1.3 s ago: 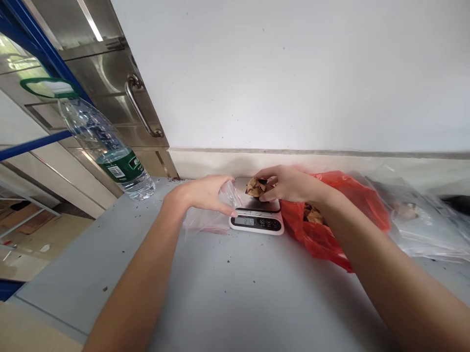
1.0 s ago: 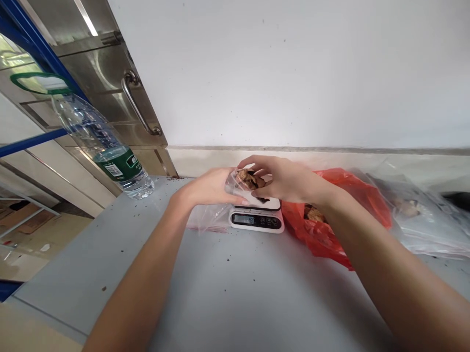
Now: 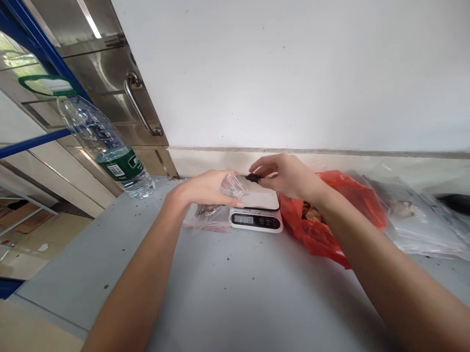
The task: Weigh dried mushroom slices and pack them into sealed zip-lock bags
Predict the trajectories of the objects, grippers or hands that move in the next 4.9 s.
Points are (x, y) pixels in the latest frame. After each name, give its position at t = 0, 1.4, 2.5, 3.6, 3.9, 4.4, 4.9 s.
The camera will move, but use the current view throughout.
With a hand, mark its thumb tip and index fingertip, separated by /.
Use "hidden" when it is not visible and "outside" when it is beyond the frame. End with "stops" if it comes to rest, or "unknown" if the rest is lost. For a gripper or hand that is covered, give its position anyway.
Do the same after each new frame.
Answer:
clear zip-lock bag: (218, 202) (273, 177) (278, 186) (284, 190) (289, 200) (283, 197) (279, 194)
handful of dried mushroom slices: (209, 209) (270, 198) (274, 206) (283, 206) (283, 217) (279, 211) (275, 209)
left hand: (245, 205)/(241, 183) (276, 191)/(268, 163) (283, 157)/(265, 165) (283, 171)/(281, 180) (282, 175)/(281, 188) (278, 170)/(278, 186) (274, 171)/(273, 183)
right hand: (261, 186)/(246, 179) (285, 152)/(301, 136) (297, 161)/(312, 175) (288, 177)/(310, 186) (280, 174)/(291, 183) (274, 175)/(290, 184) (279, 178)/(295, 186)

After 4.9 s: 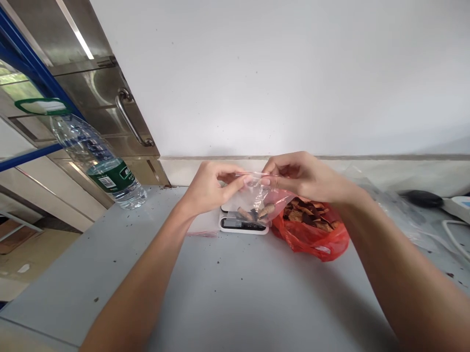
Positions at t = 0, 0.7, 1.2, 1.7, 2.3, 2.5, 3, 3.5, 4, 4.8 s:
clear zip-lock bag: (257, 198) (252, 194) (283, 189) (334, 191) (390, 193) (390, 193) (390, 193) (390, 193) hidden hidden
handful of dried mushroom slices: (256, 212) (250, 208) (272, 208) (319, 199) (367, 190) (381, 187) (381, 187) (381, 187) hidden hidden
handful of dried mushroom slices: hidden hidden hidden hidden hidden hidden (304, 207) (309, 208) (328, 188) (237, 194)
left hand: (252, 178)/(252, 188) (249, 182)/(246, 179) (268, 205)/(264, 169) (339, 178)/(331, 169) (320, 216)/(305, 213) (298, 240)/(288, 212) (300, 247)/(283, 225) (273, 229)/(281, 237) (258, 208)/(256, 196) (219, 209)/(222, 194)
right hand: (256, 185)/(271, 191) (263, 181)/(287, 188) (280, 183)/(286, 200) unknown

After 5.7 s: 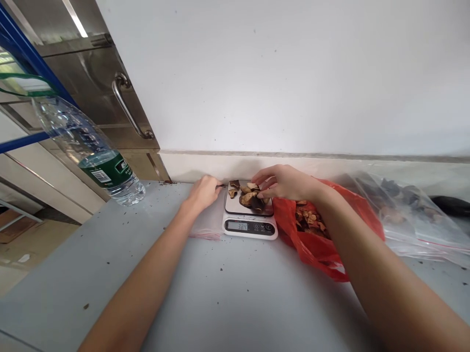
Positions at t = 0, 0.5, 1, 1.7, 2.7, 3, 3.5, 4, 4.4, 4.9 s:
clear zip-lock bag: hidden hidden hidden hidden hidden hidden hidden hidden (199, 220) (200, 210)
right hand: (261, 195)/(250, 186) (274, 181)/(265, 173) unknown

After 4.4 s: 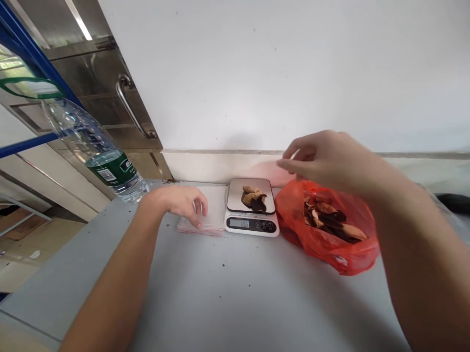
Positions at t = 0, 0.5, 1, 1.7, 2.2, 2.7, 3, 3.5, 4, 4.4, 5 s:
handful of dried mushroom slices: (254, 199) (254, 199) (254, 199) (251, 196) (253, 193) (250, 186) (245, 181) (213, 204) (264, 240) (240, 208) (248, 216)
clear zip-lock bag: (202, 217) (203, 207) (223, 192) (208, 205) (214, 206) (221, 204) (218, 199) (216, 197) (266, 211) (251, 189) (260, 198)
left hand: (202, 227)/(202, 219) (208, 192)/(207, 197) (241, 221)/(243, 154) (224, 218)/(226, 191) (231, 223)/(230, 194) (248, 215)/(245, 184) (251, 206)/(248, 174) (242, 185)/(240, 161) unknown
right hand: (284, 162)/(287, 171) (216, 193)/(216, 200) (228, 193)/(227, 189) (246, 207)/(239, 192) (252, 203)/(245, 195) (245, 194)/(236, 191) (237, 186)/(233, 175) (236, 158)/(222, 146) (260, 165)/(273, 170) (272, 172)/(278, 162) (293, 188)/(312, 190)

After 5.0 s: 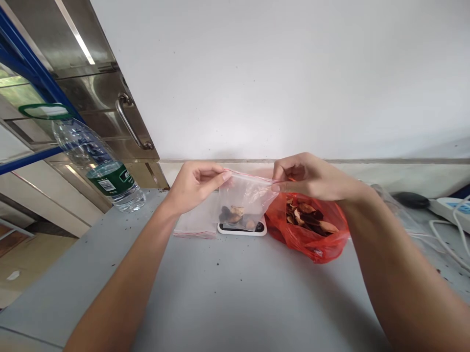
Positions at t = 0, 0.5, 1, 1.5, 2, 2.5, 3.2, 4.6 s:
handful of dried mushroom slices: (236, 216) (238, 217) (243, 222) (245, 219) (243, 218) (239, 195) (242, 207) (364, 152)
clear zip-lock bag: (245, 200) (244, 204) (250, 208) (254, 207) (250, 203) (258, 177) (265, 189) (416, 150)
left hand: (240, 175)/(234, 183) (244, 181)/(241, 192) (246, 183)/(248, 187) (249, 182)/(251, 189) (242, 176)/(241, 186) (249, 194)/(246, 183) (248, 200)/(243, 189) (311, 195)/(305, 189)
right hand: (271, 191)/(286, 192) (259, 193)/(278, 195) (251, 193)/(275, 195) (250, 189)/(268, 195) (255, 190)/(269, 194) (270, 167)/(286, 175) (272, 172)/(294, 180) (412, 155)/(383, 144)

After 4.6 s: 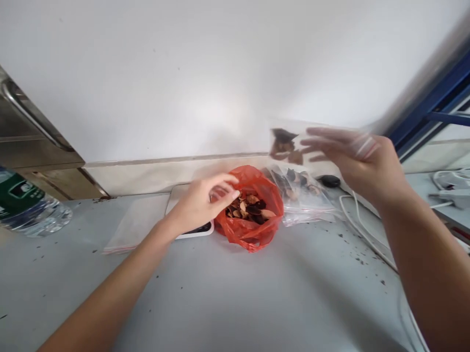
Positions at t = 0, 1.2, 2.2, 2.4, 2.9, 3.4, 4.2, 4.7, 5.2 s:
clear zip-lock bag: (312, 144) (293, 185) (293, 185) (293, 185) hidden hidden hidden hidden hidden
handful of dried mushroom slices: hidden hidden (231, 200) (240, 197) (242, 198) (200, 177) (178, 201) (185, 205) (184, 207)
red plastic bag of mushroom slices: (248, 208) (247, 209) (242, 210) (241, 212) (242, 209) (232, 212) stops
left hand: (240, 192)/(239, 186) (229, 217)/(227, 207) (224, 217)/(213, 224) (208, 206)/(192, 218) (213, 213)/(202, 221) (166, 202)/(171, 199) (157, 222)/(163, 211) (172, 217)/(169, 215) (156, 205)/(157, 204)
right hand: (311, 148)/(295, 139) (259, 216)/(245, 209) (240, 210)/(235, 212) (249, 205)/(238, 204) (247, 211)/(244, 205) (200, 194)/(190, 190) (187, 208)/(178, 203) (187, 196)/(185, 193) (183, 187)/(184, 186)

